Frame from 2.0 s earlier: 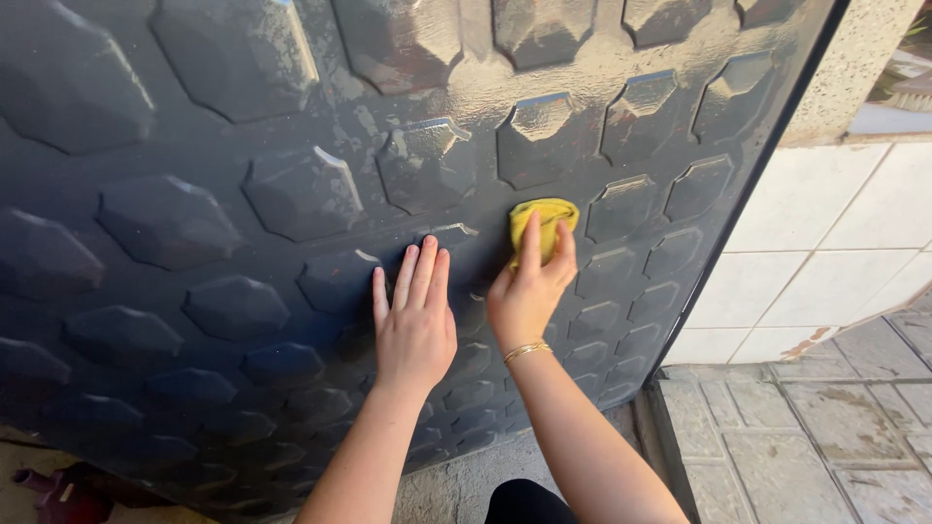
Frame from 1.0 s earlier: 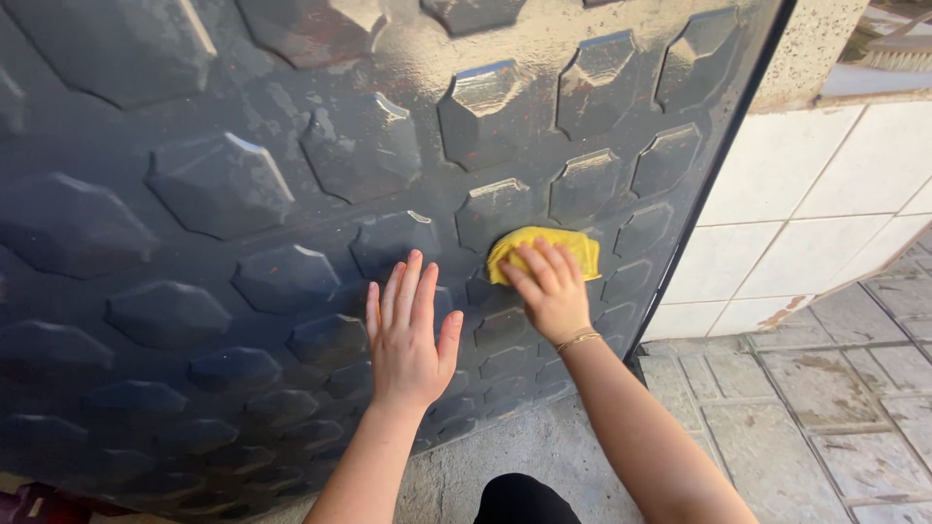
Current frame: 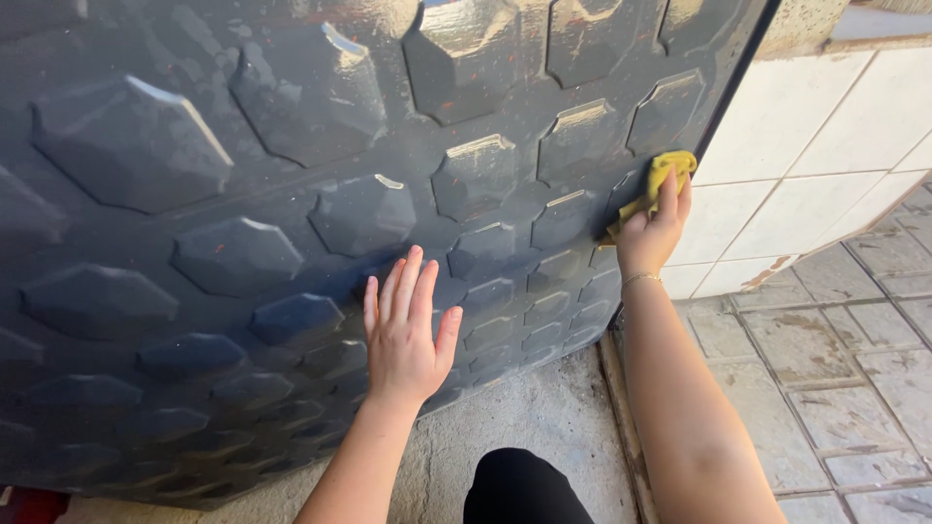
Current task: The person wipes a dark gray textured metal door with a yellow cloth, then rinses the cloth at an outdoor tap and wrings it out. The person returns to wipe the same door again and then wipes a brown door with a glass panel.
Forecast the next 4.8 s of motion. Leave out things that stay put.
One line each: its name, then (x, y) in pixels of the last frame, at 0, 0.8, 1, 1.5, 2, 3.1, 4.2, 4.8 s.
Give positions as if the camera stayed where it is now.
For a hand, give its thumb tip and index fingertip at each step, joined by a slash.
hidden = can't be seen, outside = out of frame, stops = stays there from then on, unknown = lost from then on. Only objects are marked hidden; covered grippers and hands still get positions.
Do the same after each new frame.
yellow cloth: (658, 186) (552, 231) (533, 234) (445, 262) (468, 289) (602, 226) (519, 264) (427, 297)
left hand: (457, 309)/(434, 267) (465, 330)/(445, 288) (455, 329)/(436, 287) (413, 338)/(393, 298) (422, 344)/(407, 308) (435, 358)/(423, 325) (425, 337)/(415, 309) (361, 339)/(362, 313)
right hand: (651, 214)/(670, 167) (534, 267)/(542, 220) (515, 275)/(525, 228) (434, 300)/(427, 255) (440, 321)/(419, 313) (602, 253)/(593, 226) (498, 301)/(515, 252) (414, 335)/(411, 291)

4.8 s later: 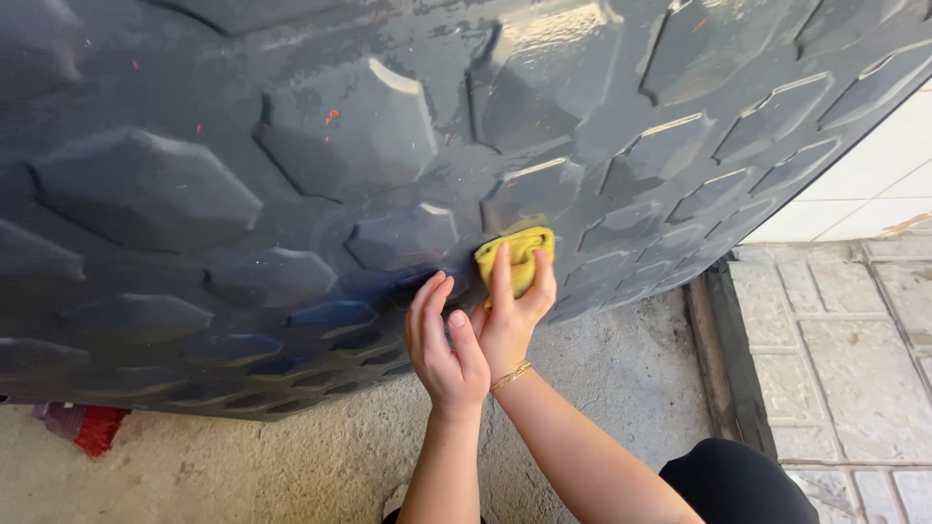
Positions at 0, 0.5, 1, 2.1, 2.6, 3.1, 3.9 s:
yellow cloth: (515, 256) (515, 280) (619, 240) (715, 221) (681, 221) (553, 260) (520, 287)
left hand: (452, 313)/(452, 279) (457, 309)/(459, 278) (492, 300)/(493, 272) (511, 301)/(516, 274) (520, 287)/(523, 272) (487, 285)/(499, 281) (455, 278)/(469, 269)
right hand: (496, 297)/(499, 250) (490, 300)/(474, 285) (595, 267)/(631, 226) (714, 231)/(767, 193) (648, 253)/(704, 206) (523, 292)/(558, 249) (484, 310)/(527, 283)

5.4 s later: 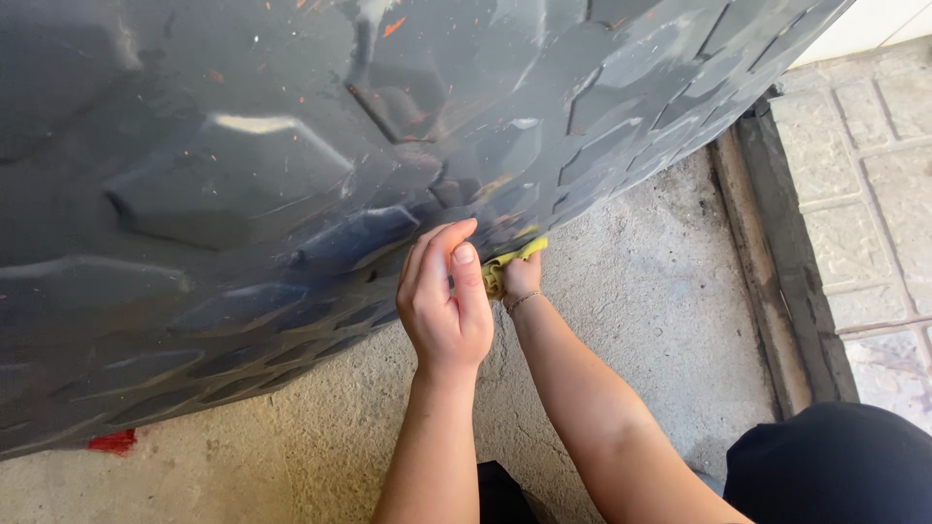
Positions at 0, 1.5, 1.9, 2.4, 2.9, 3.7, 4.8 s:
yellow cloth: (513, 262) (627, 154) (593, 196) (549, 234) (552, 226) (537, 246) (673, 121)
left hand: (457, 244)/(473, 224) (475, 256)/(492, 241) (483, 252)/(497, 237) (485, 247)/(500, 233) (492, 248)/(506, 231) (494, 242)/(511, 228) (505, 286)/(516, 262)
right hand: (508, 261)/(525, 233) (592, 201)/(649, 144) (565, 232)/(602, 185) (544, 252)/(576, 220) (525, 256)/(570, 219) (544, 249)/(566, 227) (639, 154)/(693, 105)

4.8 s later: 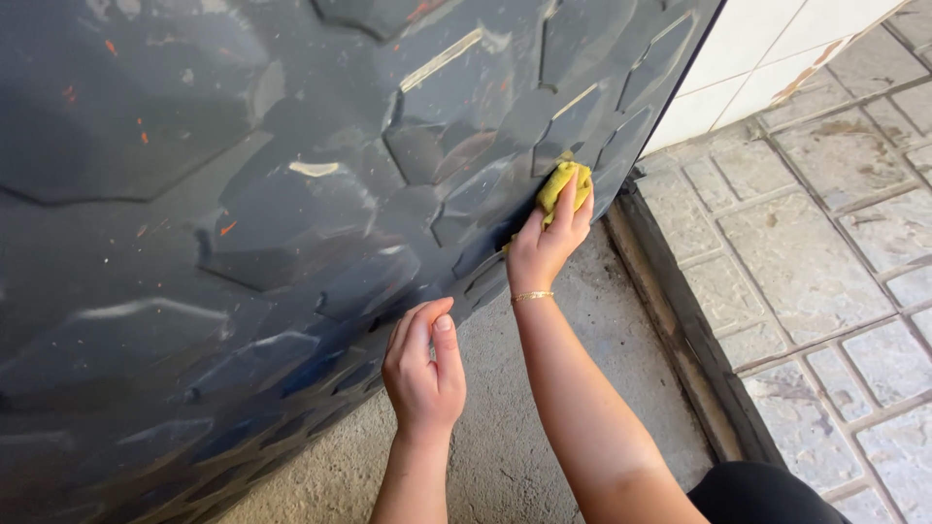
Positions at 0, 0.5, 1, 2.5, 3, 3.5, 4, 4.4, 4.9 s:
yellow cloth: (564, 188) (616, 153) (577, 192) (595, 188) (573, 226) (543, 243) (534, 229) (495, 275) (544, 247)
left hand: (438, 321)/(449, 304) (445, 327)/(454, 309) (454, 324)/(462, 308) (437, 345)/(443, 327) (437, 343)/(443, 326) (436, 341)/(441, 324) (433, 337)/(439, 320) (433, 334)/(438, 316) (420, 338)/(426, 322)
right hand: (545, 214)/(573, 175) (619, 154)/(642, 121) (573, 201)/(590, 175) (587, 207)/(614, 169) (583, 224)/(587, 201) (557, 237)/(554, 218) (512, 258)/(542, 218) (474, 299)/(504, 266) (525, 271)/(554, 238)

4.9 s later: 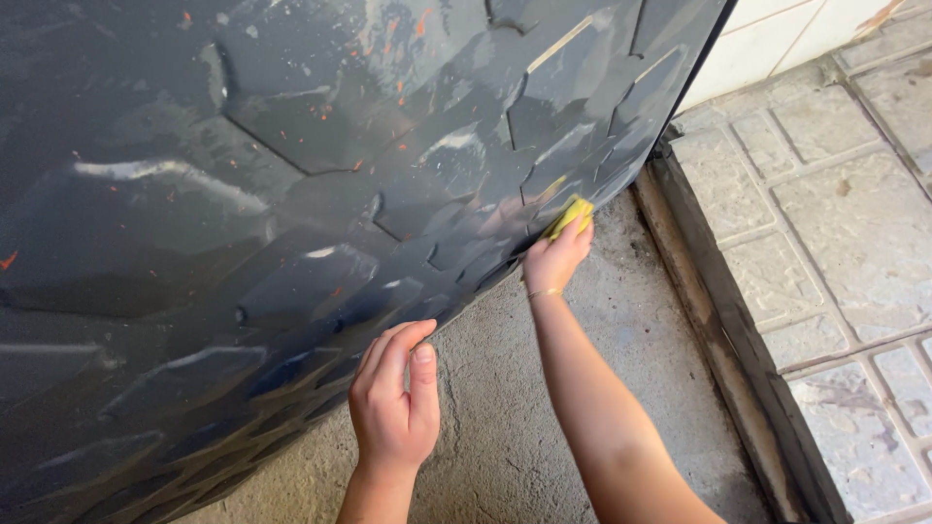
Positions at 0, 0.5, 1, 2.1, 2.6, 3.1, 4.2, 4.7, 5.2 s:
yellow cloth: (572, 218) (609, 199) (575, 231) (568, 244) (555, 234) (524, 262) (472, 321) (502, 293) (508, 278)
left hand: (420, 352)/(429, 328) (422, 352)/(433, 328) (424, 348)/(434, 324) (410, 359)/(423, 334) (420, 354)/(432, 329) (417, 354)/(428, 329) (405, 375)/(417, 350) (401, 397)/(420, 373) (400, 403)/(418, 375)
right hand: (551, 247)/(584, 208) (617, 201)/(646, 159) (588, 223)/(592, 196) (578, 236)/(573, 217) (537, 258)/(565, 225) (512, 282)/(534, 254) (478, 315)/(481, 304) (517, 266)/(518, 247) (509, 271)/(513, 261)

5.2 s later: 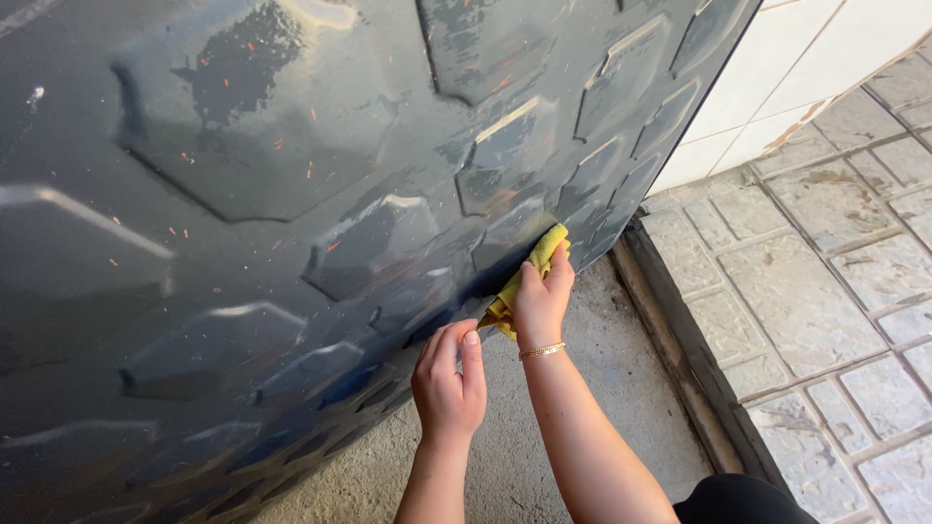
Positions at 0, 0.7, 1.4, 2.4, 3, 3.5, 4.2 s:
yellow cloth: (529, 272) (578, 224) (643, 183) (623, 313) outside hidden hidden
left hand: (467, 337)/(474, 325) (473, 339)/(480, 328) (481, 340)/(488, 330) (521, 343)/(526, 335) unknown
right hand: (530, 267)/(532, 260) (572, 238)/(601, 198) (639, 199)/(667, 159) (626, 290)/(600, 269) outside unknown

